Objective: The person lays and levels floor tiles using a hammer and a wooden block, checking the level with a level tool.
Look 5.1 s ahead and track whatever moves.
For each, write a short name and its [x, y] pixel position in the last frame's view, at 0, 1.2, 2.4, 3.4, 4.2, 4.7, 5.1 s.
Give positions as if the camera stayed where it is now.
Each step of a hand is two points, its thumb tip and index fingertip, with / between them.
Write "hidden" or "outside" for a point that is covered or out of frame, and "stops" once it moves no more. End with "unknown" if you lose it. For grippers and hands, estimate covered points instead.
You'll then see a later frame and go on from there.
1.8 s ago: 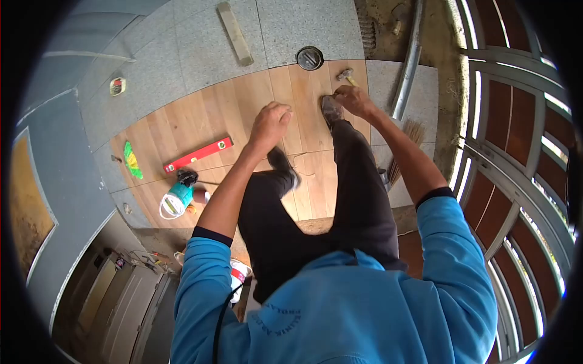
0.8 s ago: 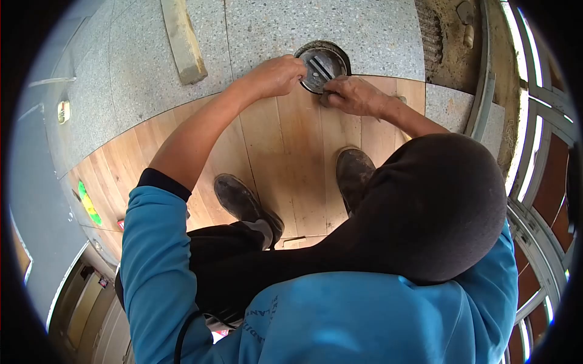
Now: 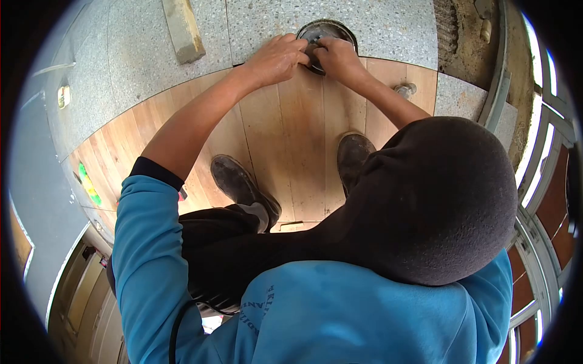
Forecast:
left hand: [292, 60]/[304, 63] [291, 46]/[306, 37] [298, 57]/[302, 53] [298, 49]/[300, 48] [296, 55]/[302, 55] stops
right hand: [318, 49]/[318, 49] [299, 56]/[299, 51] [311, 67]/[307, 58] [312, 66]/[316, 68] [319, 74]/[321, 75] stops

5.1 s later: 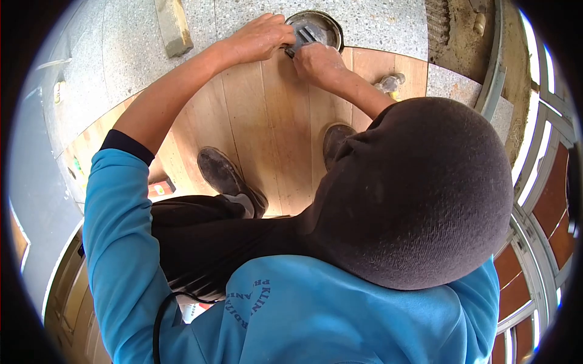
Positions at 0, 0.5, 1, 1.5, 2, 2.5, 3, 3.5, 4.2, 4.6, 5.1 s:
hammer with yellow and black handle: [394, 93] [394, 93] [394, 93] [394, 93] [394, 93] [394, 93] [394, 93] [394, 93] [394, 93] [394, 93] [447, 122]
left hand: [279, 45]/[287, 44] [288, 51]/[289, 49] [286, 56]/[292, 54] [285, 54]/[292, 51] [295, 20]/[293, 11] [291, 19]/[286, 13] [299, 47]/[305, 29] [288, 19]/outside [183, 14]/[152, 25] outside [210, 7]/outside
right hand: [300, 61]/[303, 64] [308, 62]/[309, 61] [311, 69]/[312, 66] [311, 66]/[310, 65] [337, 38]/[342, 32] [340, 37]/[347, 30] [350, 54]/[353, 52] [415, 51]/[419, 48] [419, 117]/[422, 114] [417, 160]/[428, 150] [406, 127]/[415, 116]

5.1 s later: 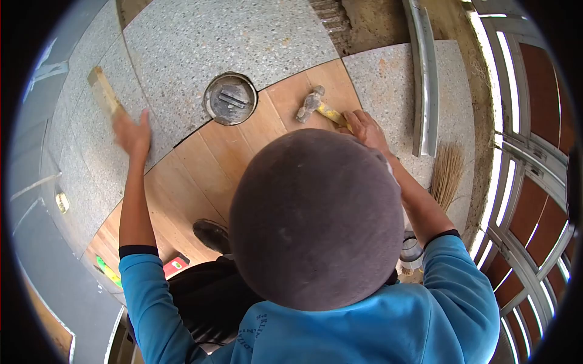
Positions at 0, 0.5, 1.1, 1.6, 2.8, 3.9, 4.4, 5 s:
long wooden block: [110, 105] [110, 105] [116, 102] [229, 22] [275, 29] [282, 43] stops
hammer with yellow and black handle: [343, 121] [332, 114] [331, 115] [350, 113] [323, 28] [297, 31] [302, 31] [304, 36]
left hand: [147, 109]/[116, 111] [158, 95]/[132, 89] [134, 105]/[127, 120] [248, 29]/[227, 39] [302, 44]/[279, 57] [251, 78]/[231, 45] [255, 86]/[231, 44] [258, 89]/[231, 44]
right hand: [346, 132]/[349, 117] [338, 129]/[347, 116] [340, 123]/[345, 115] [351, 124]/[356, 118] [318, 31]/[323, 31] [293, 37]/[304, 33] [298, 31]/[308, 32] [302, 40]/[315, 40]

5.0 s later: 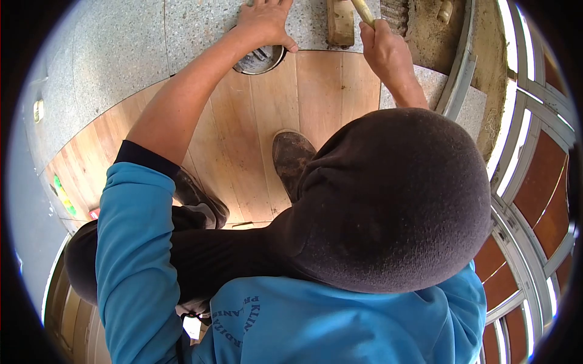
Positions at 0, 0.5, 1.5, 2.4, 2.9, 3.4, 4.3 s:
long wooden block: [341, 16] [341, 16] [352, 15] outside outside [335, 0] [336, 19]
hammer with yellow and black handle: [371, 22] [375, 22] [401, 29] [380, 35] [376, 24] [387, 15] [389, 15]
left hand: [290, 48]/outside [291, 50]/outside [353, 29]/outside [357, 8]/[336, 8] [341, 1]/[326, 6] [346, 5]/[327, 8] [337, 4]/[331, 10]
right hand: [364, 25]/[373, 31] [365, 26]/[374, 33] [392, 32]/[399, 37] [369, 10]/[367, 22] outside/[362, 11] outside/[377, 2] outside

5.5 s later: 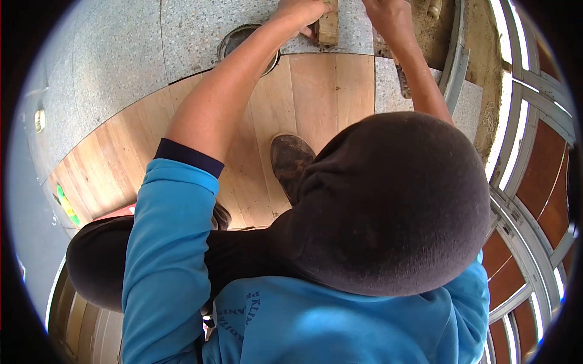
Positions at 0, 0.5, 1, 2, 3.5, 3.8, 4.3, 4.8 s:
long wooden block: [328, 18] [351, 24] [359, 30] [352, 14] outside outside [228, 3] [221, 6]
hammer with yellow and black handle: [394, 41] [384, 37] [392, 48] [407, 73] hidden hidden [399, 109] [399, 109]
left hand: [329, 6]/[322, 14] [355, 15]/[343, 14] [359, 9]/outside [349, 6]/outside [169, 105]/[162, 85] [184, 101]/[168, 82] stops
right hand: outside outside outside [402, 29]/[402, 37] [323, 4]/[350, 0] outside outside outside

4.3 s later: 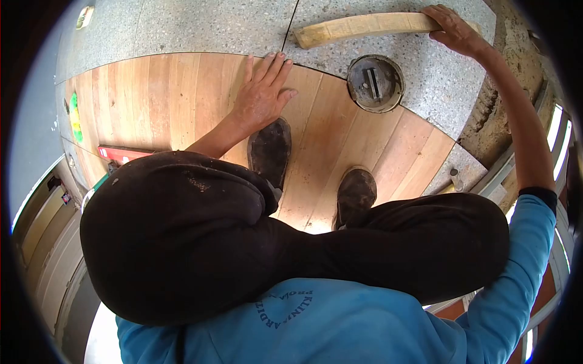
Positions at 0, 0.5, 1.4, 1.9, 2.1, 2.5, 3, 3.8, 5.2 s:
long wooden block: [383, 24] [384, 27] [396, 25] stops
left hand: [293, 91]/[289, 61] [292, 92]/[288, 64] [287, 47]/[289, 29] outside outside outside outside outside [288, 48]/outside
right hand: [431, 30]/[428, 17] [436, 24]/[434, 12] [435, 200]/[434, 207] [478, 32]/[479, 35] [484, 39]/[485, 44] [491, 42]/[490, 47] [494, 46]/[494, 52] [495, 46]/[494, 51] [490, 38]/[492, 38]

